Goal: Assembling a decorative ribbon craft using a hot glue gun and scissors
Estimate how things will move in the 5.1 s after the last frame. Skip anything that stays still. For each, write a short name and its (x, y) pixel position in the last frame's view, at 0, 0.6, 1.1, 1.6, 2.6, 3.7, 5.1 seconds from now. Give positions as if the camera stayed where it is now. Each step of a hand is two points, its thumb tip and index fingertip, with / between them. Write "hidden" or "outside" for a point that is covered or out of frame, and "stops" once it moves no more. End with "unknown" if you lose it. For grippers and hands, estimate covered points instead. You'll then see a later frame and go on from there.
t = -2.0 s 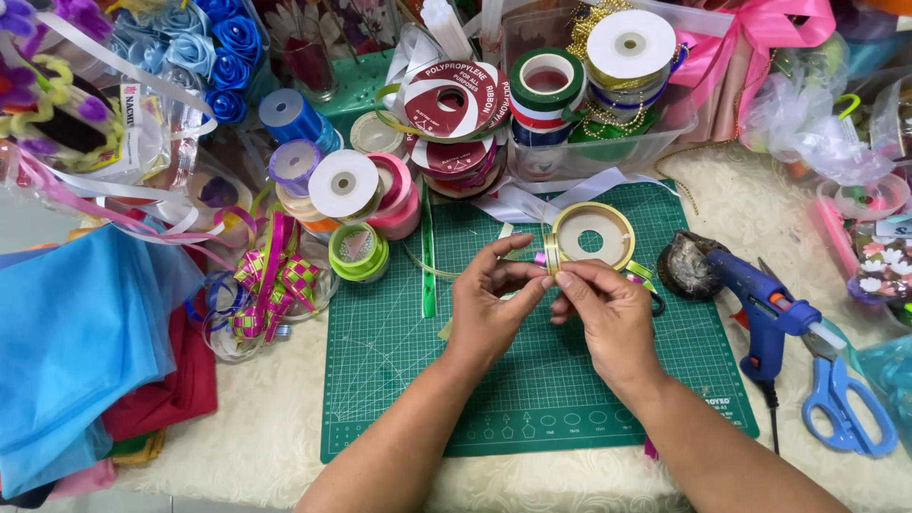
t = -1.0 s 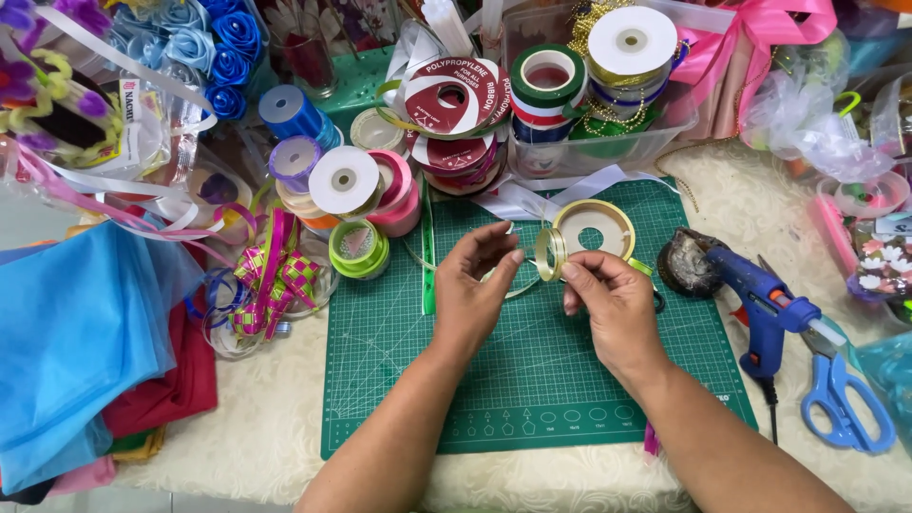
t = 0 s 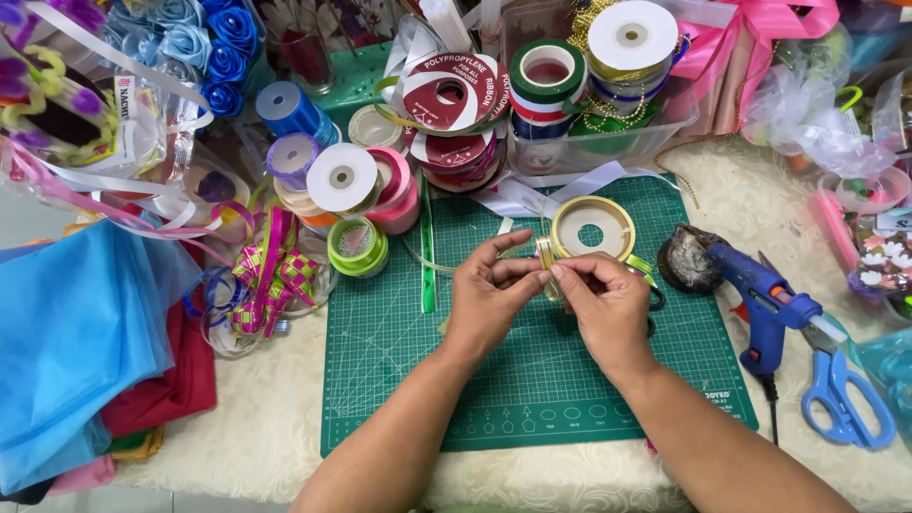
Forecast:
gold ribbon loop: (547, 268) (548, 266) (551, 268) (522, 267) (544, 331) stops
gold striped ribbon piece: hidden hidden hidden hidden (534, 248) (540, 257) (568, 283)
gold striped ribbon piece: hidden hidden hidden hidden hidden (519, 269) (518, 240)
left hand: (548, 277)/(530, 232) (543, 271)/(523, 228) (543, 271)/(525, 228) (502, 258)/(493, 216) (513, 260)/(493, 252) (515, 274)/(514, 271) (504, 259)/(505, 259)
right hand: (556, 266)/(556, 265) (553, 271)/(554, 266) (554, 268)/(556, 264) (557, 266)/(548, 266) (555, 274)/(550, 272) (544, 254)/(542, 239) (617, 253)/(624, 244)

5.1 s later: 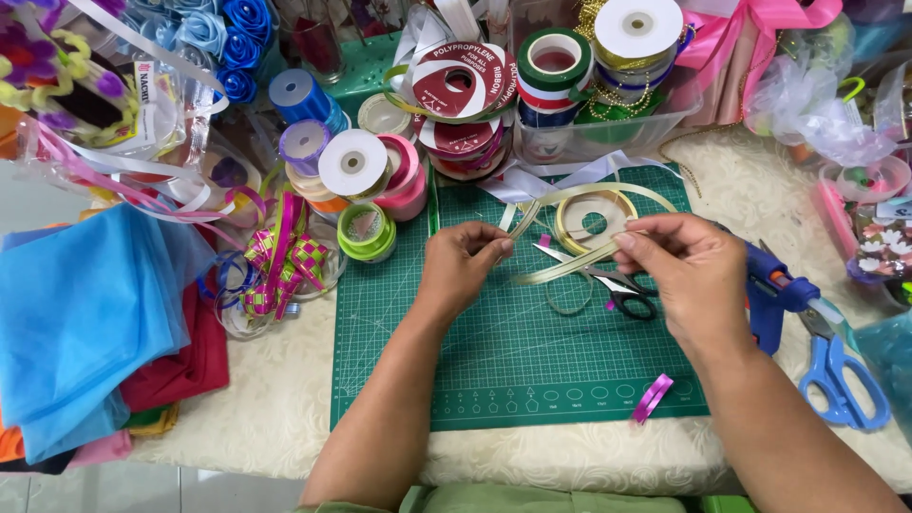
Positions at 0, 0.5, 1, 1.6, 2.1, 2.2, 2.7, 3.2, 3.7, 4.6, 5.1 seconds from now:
blue hot glue gun: (770, 285) (770, 285) (770, 285) (770, 285) (770, 285) (770, 285) (788, 288) (613, 309) (847, 310) (700, 359) (909, 296)
gold striped ribbon piece: (573, 265) (617, 291) (499, 316) (520, 312) (526, 329) (529, 321) (449, 281) (504, 351) (619, 449) (574, 411) (455, 308)
gold striped ribbon piece: (524, 222) (551, 223) (537, 247) stops
short magenta ribbon piece: (653, 398) (653, 398) (653, 398) (653, 398) (653, 398) (653, 398) (653, 398) (653, 394) (654, 392) (635, 403) (755, 317)
left hand: (510, 243)/(511, 243) (538, 256)/(500, 301) (500, 297)/(510, 288) (538, 312)/(543, 301) (513, 303)/(515, 280) (513, 304)/(522, 283) (439, 262)/(437, 248) (489, 307)/(486, 283) (632, 438)/(636, 431) (582, 390)/(592, 390) (425, 286)/(414, 277)
right hand: (621, 236)/(628, 227) (631, 337)/(639, 333) (575, 366)/(578, 334) (547, 371)/(538, 350) (773, 373)/(813, 390) (808, 347)/(878, 347) (751, 301)/(749, 292) (582, 335)/(570, 314) (814, 340)/(769, 312) (654, 389)/(669, 374) (844, 297)/(854, 306)

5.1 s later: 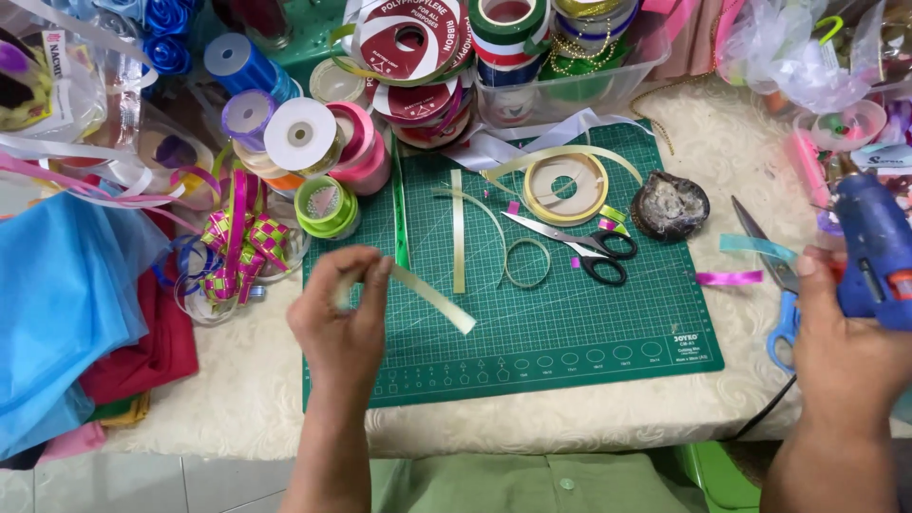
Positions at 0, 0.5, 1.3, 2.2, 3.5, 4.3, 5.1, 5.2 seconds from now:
blue hot glue gun: (876, 249) (615, 298) (618, 291) (592, 355) (592, 356) (731, 226) (717, 231) (717, 231)
gold striped ribbon piece: (416, 285) (507, 316) (500, 270) (468, 239) (469, 237) (468, 241) (507, 298) (511, 307)
left hand: (384, 264)/(372, 254) (497, 269)/(505, 258) (504, 293)/(506, 303) (483, 267)/(483, 274) (487, 267)/(489, 275) (484, 267)/(483, 274) (508, 324)/(503, 333) (510, 337)/(504, 344)
right hand: (816, 254)/(825, 262) (553, 339)/(569, 308) (587, 312)/(574, 296) (574, 371)/(577, 355) (574, 374)/(581, 369) (712, 239)/(708, 254) (583, 267)/(533, 270) (564, 260)/(529, 269)

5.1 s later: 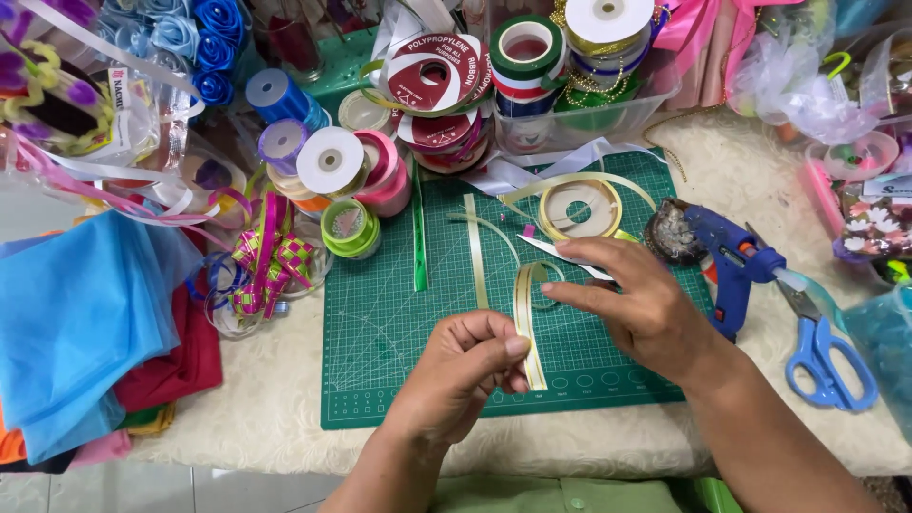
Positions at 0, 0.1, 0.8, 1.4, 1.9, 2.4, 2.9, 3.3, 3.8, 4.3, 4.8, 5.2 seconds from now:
gold striped ribbon piece: (524, 316) (529, 325) (531, 296) (525, 301) (526, 299) (527, 300) (529, 300) (530, 300) (530, 291) (539, 288) (539, 293) (550, 285)
left hand: (525, 341)/(520, 350) (528, 354)/(522, 361) (523, 300)/(520, 307) (519, 299)/(515, 304) (523, 300)/(518, 305) (524, 301)/(521, 308) (527, 303)/(523, 310) (529, 306)/(527, 310) (537, 319)/(527, 300) (544, 319)/(527, 290) (536, 319)/(519, 287) (468, 257)/(462, 256)
right hand: (599, 287)/(550, 289) (580, 280)/(546, 288) (560, 354)/(546, 338) (550, 339)/(553, 330) (545, 335)/(552, 325) (547, 332)/(554, 316) (547, 330)/(553, 316) (544, 331)/(552, 317) (552, 325)/(550, 307) (553, 318)/(556, 322) (552, 322)/(554, 324) (559, 310)/(559, 312)

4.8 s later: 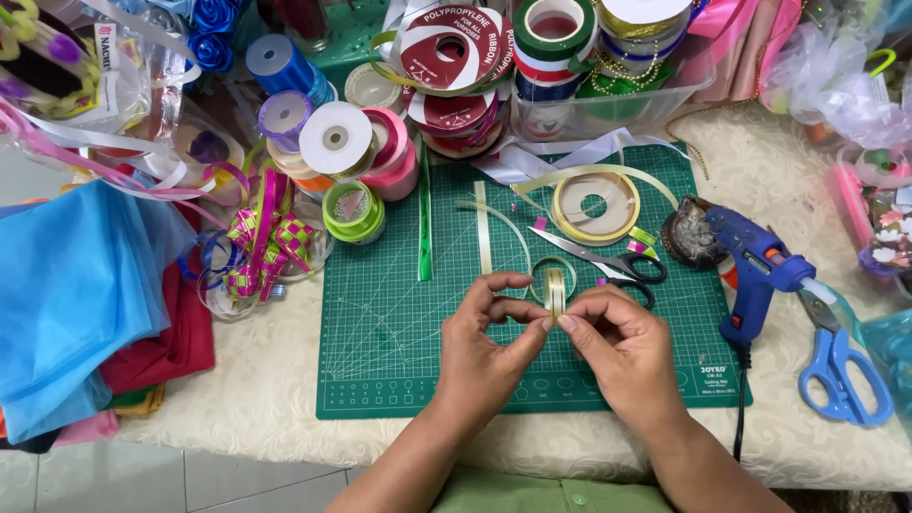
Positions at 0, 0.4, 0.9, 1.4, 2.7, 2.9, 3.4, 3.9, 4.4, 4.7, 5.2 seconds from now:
gold striped ribbon piece: (554, 292) (565, 283) (573, 292) (571, 304) (497, 305) stops
gold striped ribbon piece: (513, 227) (513, 227) (513, 227) (500, 215) (577, 287) (568, 281) (558, 291) (560, 297) (650, 298) (588, 325) (561, 349)
left hand: (547, 318)/(530, 283) (477, 249)/(471, 247) (522, 298)/(506, 287) (494, 259)/(490, 262) (583, 352)/(581, 350) (561, 340)/(559, 342) (548, 354)/(540, 356) (545, 354)/(538, 356) (527, 348)/(530, 347) (524, 315)/(547, 319) (527, 310)/(547, 303)
right hand: (562, 321)/(564, 323) (569, 308)/(570, 311) (582, 324)/(578, 319) (579, 308)/(579, 302) (674, 300)/(617, 284) (693, 303)/(683, 278) (677, 289)/(682, 273) unknown

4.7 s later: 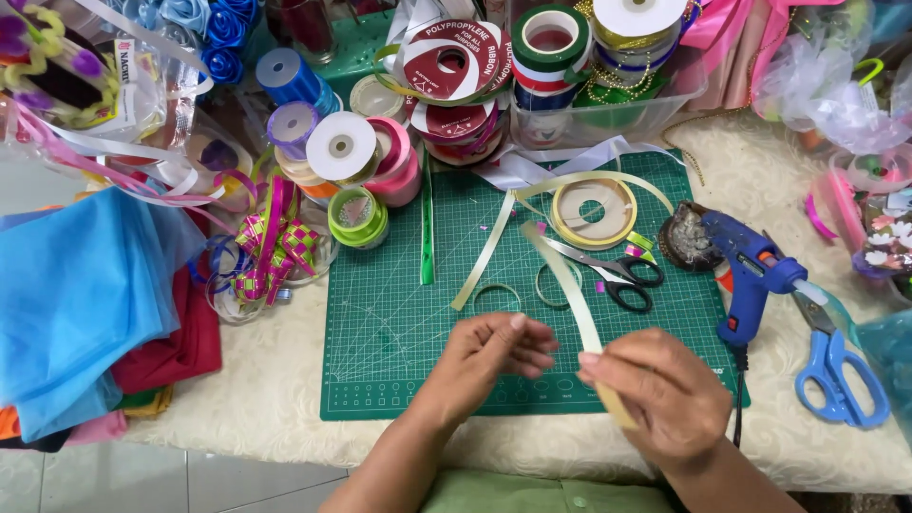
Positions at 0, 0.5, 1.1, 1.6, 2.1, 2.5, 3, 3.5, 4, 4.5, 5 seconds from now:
blue hot glue gun: (751, 264) (751, 264) (758, 266) (776, 312) (649, 385) (647, 382) (642, 385) (642, 386) (645, 384) (643, 379) (755, 256)
gold striped ribbon piece: (584, 325) (558, 350) (519, 326) (515, 337) (510, 334) (511, 334) (512, 334) (514, 334) (514, 333) (513, 333) (512, 353)
left hand: (523, 317)/(546, 321) (526, 312)/(546, 305) (511, 298)/(516, 290) (510, 306)/(523, 298) (507, 302)/(517, 296) (513, 301)/(520, 297) (517, 303)/(522, 298) (516, 303)/(523, 297) (519, 301)/(525, 298) (513, 303)/(523, 299) (498, 289)/(502, 282)
right hand: (579, 375)/(588, 356) (568, 400)/(566, 384) (742, 309)/(798, 288) (743, 325)/(738, 315) (634, 409)/(622, 393) (630, 404)/(624, 394) (626, 409)/(627, 400) (626, 411)/(629, 402) (628, 408)/(631, 403) (628, 402)/(629, 395) (740, 272)/(742, 282)

